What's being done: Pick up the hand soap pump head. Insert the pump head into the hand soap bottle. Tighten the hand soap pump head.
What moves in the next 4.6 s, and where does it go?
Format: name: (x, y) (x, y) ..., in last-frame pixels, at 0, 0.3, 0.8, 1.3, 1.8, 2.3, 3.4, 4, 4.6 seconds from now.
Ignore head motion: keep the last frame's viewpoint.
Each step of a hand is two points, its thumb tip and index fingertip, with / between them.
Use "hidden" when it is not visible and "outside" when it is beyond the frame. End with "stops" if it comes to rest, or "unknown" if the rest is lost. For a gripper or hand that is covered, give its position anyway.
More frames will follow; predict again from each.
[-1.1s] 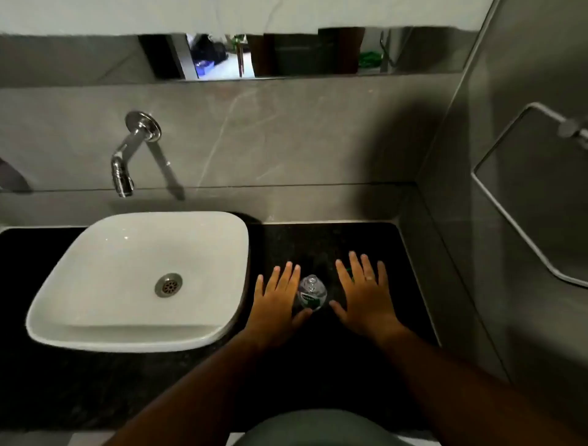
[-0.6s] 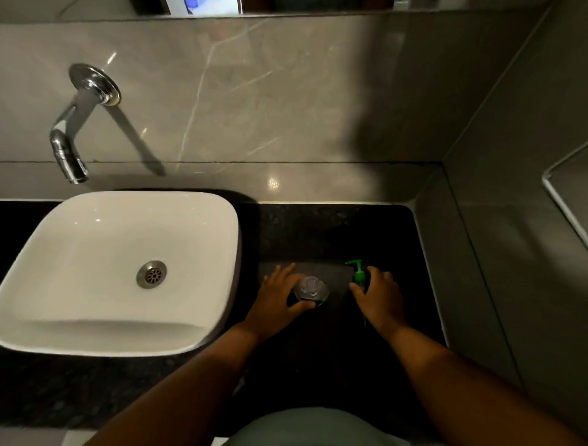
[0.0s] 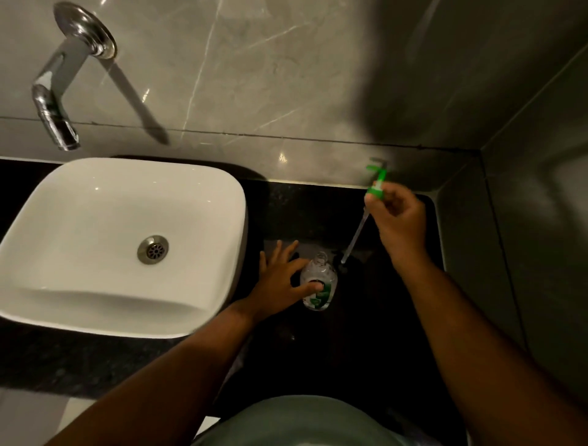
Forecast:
green soap pump head with dip tube: (376, 189) (360, 183) (359, 199) (332, 258) (332, 259) (333, 257) (327, 261) (329, 262) (323, 261)
right hand: (367, 196)/(375, 186) (354, 189)/(361, 175) (353, 204)/(361, 192) (326, 267)/(331, 255) (318, 266)/(340, 242) (322, 261)/(336, 245) (317, 270)/(323, 255) (317, 271)/(322, 251) (316, 269)/(308, 256)

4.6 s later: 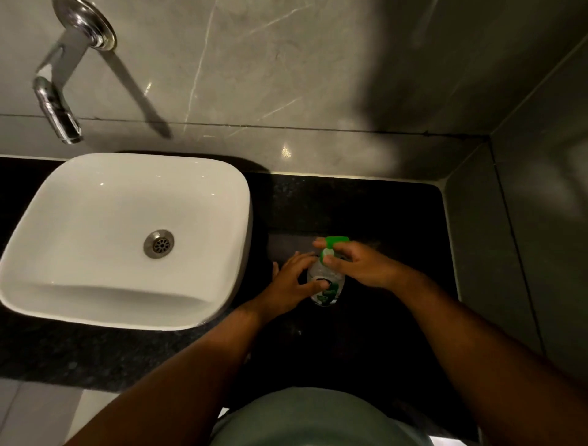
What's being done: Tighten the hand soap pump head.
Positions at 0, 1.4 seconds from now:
green soap pump head with dip tube: (329, 252) (334, 267)
right hand: (322, 260)/(314, 247) (349, 262)/(345, 253)

